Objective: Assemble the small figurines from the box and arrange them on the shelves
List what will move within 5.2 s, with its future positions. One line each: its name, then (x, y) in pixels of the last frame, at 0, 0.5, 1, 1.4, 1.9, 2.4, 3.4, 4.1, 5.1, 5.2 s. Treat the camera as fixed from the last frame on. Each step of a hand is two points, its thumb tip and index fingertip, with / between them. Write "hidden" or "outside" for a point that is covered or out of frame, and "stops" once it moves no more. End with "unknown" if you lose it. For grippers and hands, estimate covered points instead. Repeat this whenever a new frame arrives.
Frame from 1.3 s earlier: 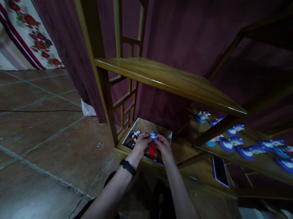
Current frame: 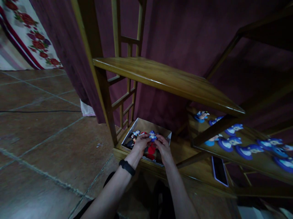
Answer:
small purple and white figurine on a round base: (152, 136) (154, 136) (154, 135) (154, 135) (155, 136) (155, 137) (156, 134) (156, 136) (161, 138) (161, 138)
left hand: (153, 139)/(151, 137) (154, 139)/(152, 137) (157, 141)/(155, 137) (157, 142)/(156, 138) (157, 142)/(157, 139) (156, 142)/(156, 136) (156, 140)/(155, 135) (154, 142)/(155, 135) (154, 145)/(157, 135) (154, 145)/(157, 135)

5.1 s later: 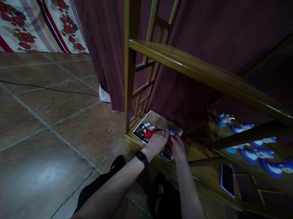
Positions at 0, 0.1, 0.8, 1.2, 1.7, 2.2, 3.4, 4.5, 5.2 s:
small purple and white figurine on a round base: (173, 133) (172, 133) (171, 133) (168, 131) (168, 130) (168, 132) (167, 135) (165, 131) (175, 155)
left hand: (165, 139)/(169, 130) (164, 138)/(169, 130) (164, 140)/(168, 131) (166, 137)/(169, 134) (169, 135)/(165, 132) (166, 133)/(164, 132) (166, 131)/(164, 129) (163, 129)/(163, 129) (178, 166)/(177, 158)
right hand: (170, 135)/(170, 131) (170, 135)/(170, 131) (169, 136)/(169, 132) (170, 135)/(170, 133) (172, 134)/(171, 132) (171, 135)/(171, 131) (170, 135)/(170, 130) (169, 133)/(167, 131) (179, 164)/(175, 156)

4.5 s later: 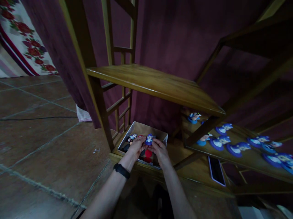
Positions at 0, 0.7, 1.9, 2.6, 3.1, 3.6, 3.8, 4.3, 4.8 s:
small purple and white figurine on a round base: (149, 140) (160, 162) (151, 187) (154, 181) (154, 182) (159, 185) (160, 184) (163, 188) (168, 192)
left hand: (147, 138)/(147, 139) (163, 173)/(163, 165) (157, 199)/(148, 186) (159, 188)/(152, 179) (157, 190)/(152, 182) (156, 198)/(159, 184) (157, 201)/(161, 186) (156, 205)/(162, 188) (157, 210)/(164, 192)
right hand: (153, 141)/(152, 140) (164, 170)/(162, 163) (157, 196)/(154, 183) (158, 189)/(157, 181) (157, 191)/(157, 183) (159, 190)/(158, 183) (160, 188)/(159, 182) (161, 193)/(162, 181) (163, 196)/(164, 183)

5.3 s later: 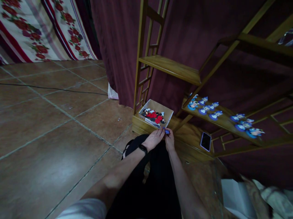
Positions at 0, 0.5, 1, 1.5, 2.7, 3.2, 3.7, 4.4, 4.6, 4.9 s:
small purple and white figurine on a round base: (167, 132) (163, 128) stops
left hand: (160, 137)/(165, 131) (159, 132)/(163, 127) (162, 129)/(161, 128) (162, 129)/(160, 129) (162, 129)/(161, 129) (162, 130)/(161, 129) (159, 130)/(160, 129) (162, 131)/(160, 130) (163, 132)/(161, 130) (163, 133)/(161, 129)

